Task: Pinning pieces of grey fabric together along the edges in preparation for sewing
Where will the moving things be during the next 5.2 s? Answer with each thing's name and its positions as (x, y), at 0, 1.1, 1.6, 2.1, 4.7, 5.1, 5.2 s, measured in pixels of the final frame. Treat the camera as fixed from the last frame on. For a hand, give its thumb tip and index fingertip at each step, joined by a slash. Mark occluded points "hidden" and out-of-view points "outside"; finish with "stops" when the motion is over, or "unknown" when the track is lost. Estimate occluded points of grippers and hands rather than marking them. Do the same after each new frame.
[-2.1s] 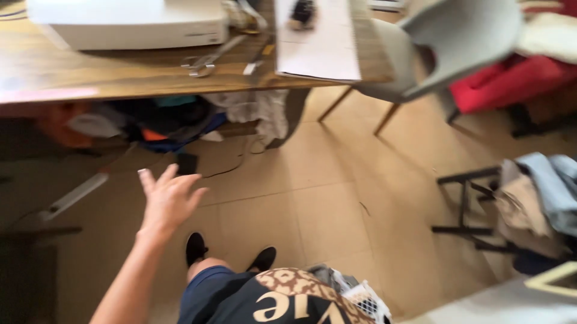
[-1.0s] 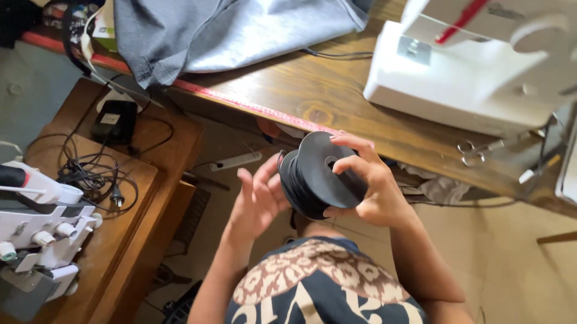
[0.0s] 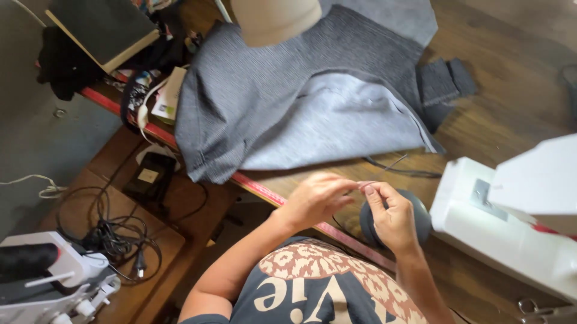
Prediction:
large grey fabric piece: (302, 99) (362, 83) (442, 187) stops
left hand: (350, 196)/(355, 183) (361, 178)/(372, 134) unknown
right hand: (362, 190)/(357, 187) (374, 97)/(393, 75) (360, 126)/(367, 116) (349, 184)/(354, 167) outside outside outside

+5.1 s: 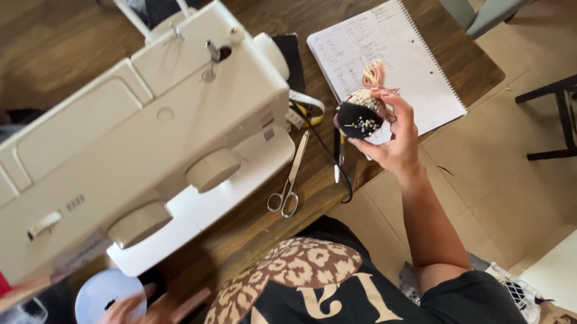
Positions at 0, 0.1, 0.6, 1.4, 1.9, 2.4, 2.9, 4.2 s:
black and cream crocheted pincushion: (362, 113) (352, 127) (347, 171) (354, 170) (348, 183) (353, 181) (366, 188) (370, 168)
left hand: (202, 288)/(191, 274) (234, 255)/(226, 249) (312, 182)/(308, 169) (333, 190)/(330, 178) (330, 176)/(328, 173) (331, 174)/(329, 175) (337, 196)/(338, 189) (332, 188)/(332, 184)
right hand: (350, 138)/(385, 96) (344, 153)/(376, 113) (336, 201)/(371, 152) (353, 202)/(365, 144) (344, 217)/(356, 159) (353, 215)/(360, 157) (366, 222)/(378, 167) (369, 197)/(384, 146)

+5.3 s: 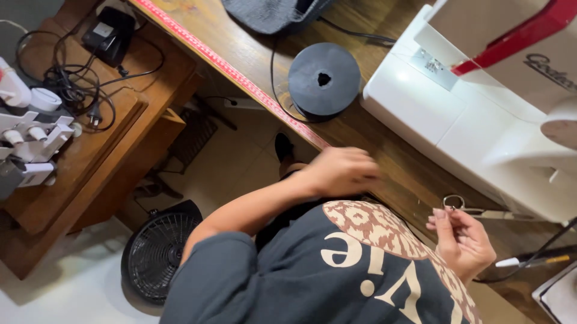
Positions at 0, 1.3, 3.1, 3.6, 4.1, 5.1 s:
small metal safety pin: (448, 211) (319, 78) hidden hidden hidden (274, 1)
left hand: (378, 179)/(378, 179) (333, 16)/(344, 9) (262, 19)/(268, 17) (272, 19)/(276, 9) (259, 3)/outside (263, 2)/outside
right hand: (440, 210)/(451, 208) (306, 85)/(305, 79) unknown

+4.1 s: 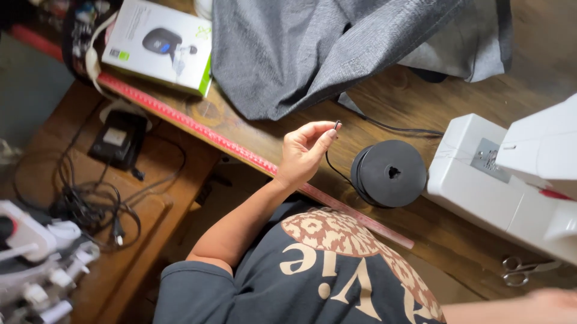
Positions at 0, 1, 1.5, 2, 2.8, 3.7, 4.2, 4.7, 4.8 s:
small metal safety pin: hidden (344, 126) (346, 125) (346, 126) (351, 114) (350, 115) (348, 118) (349, 114) (350, 112)
left hand: (334, 132)/(338, 124) (330, 125)/(337, 118) (333, 126)/(342, 111) (331, 132)/(339, 121) (331, 126)/(350, 113) (334, 129)/(353, 113) (333, 133)/(354, 116) (335, 130)/(351, 111) (340, 130)/(352, 111)

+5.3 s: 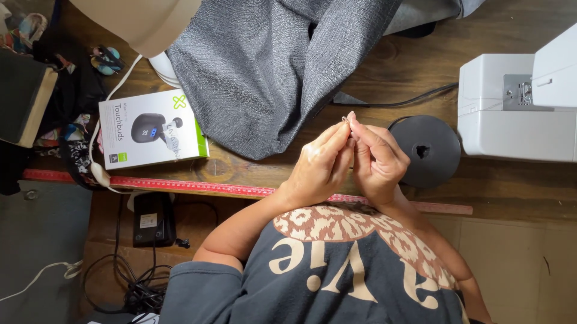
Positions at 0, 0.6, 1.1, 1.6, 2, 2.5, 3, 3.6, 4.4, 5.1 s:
small metal safety pin: (346, 121) (347, 122) (346, 122) (347, 122) (346, 122) (360, 134) (361, 131) (356, 130) (341, 140) (338, 141)
left hand: (355, 142)/(357, 126) (356, 144)/(356, 126) (356, 143)/(357, 127) (355, 142)/(356, 126) (355, 142)/(355, 125) (357, 144)/(360, 121) (362, 138)/(364, 125) (347, 134)/(345, 120) (343, 141)/(340, 139) (340, 144)/(337, 138)
right hand: (356, 128)/(352, 121) (358, 129)/(352, 121) (357, 130)/(352, 123) (356, 130)/(351, 121) (357, 131)/(352, 123) (366, 133)/(364, 124) (364, 139)/(361, 143) (356, 141)/(363, 129) (352, 146)/(346, 140) (349, 147)/(344, 142)

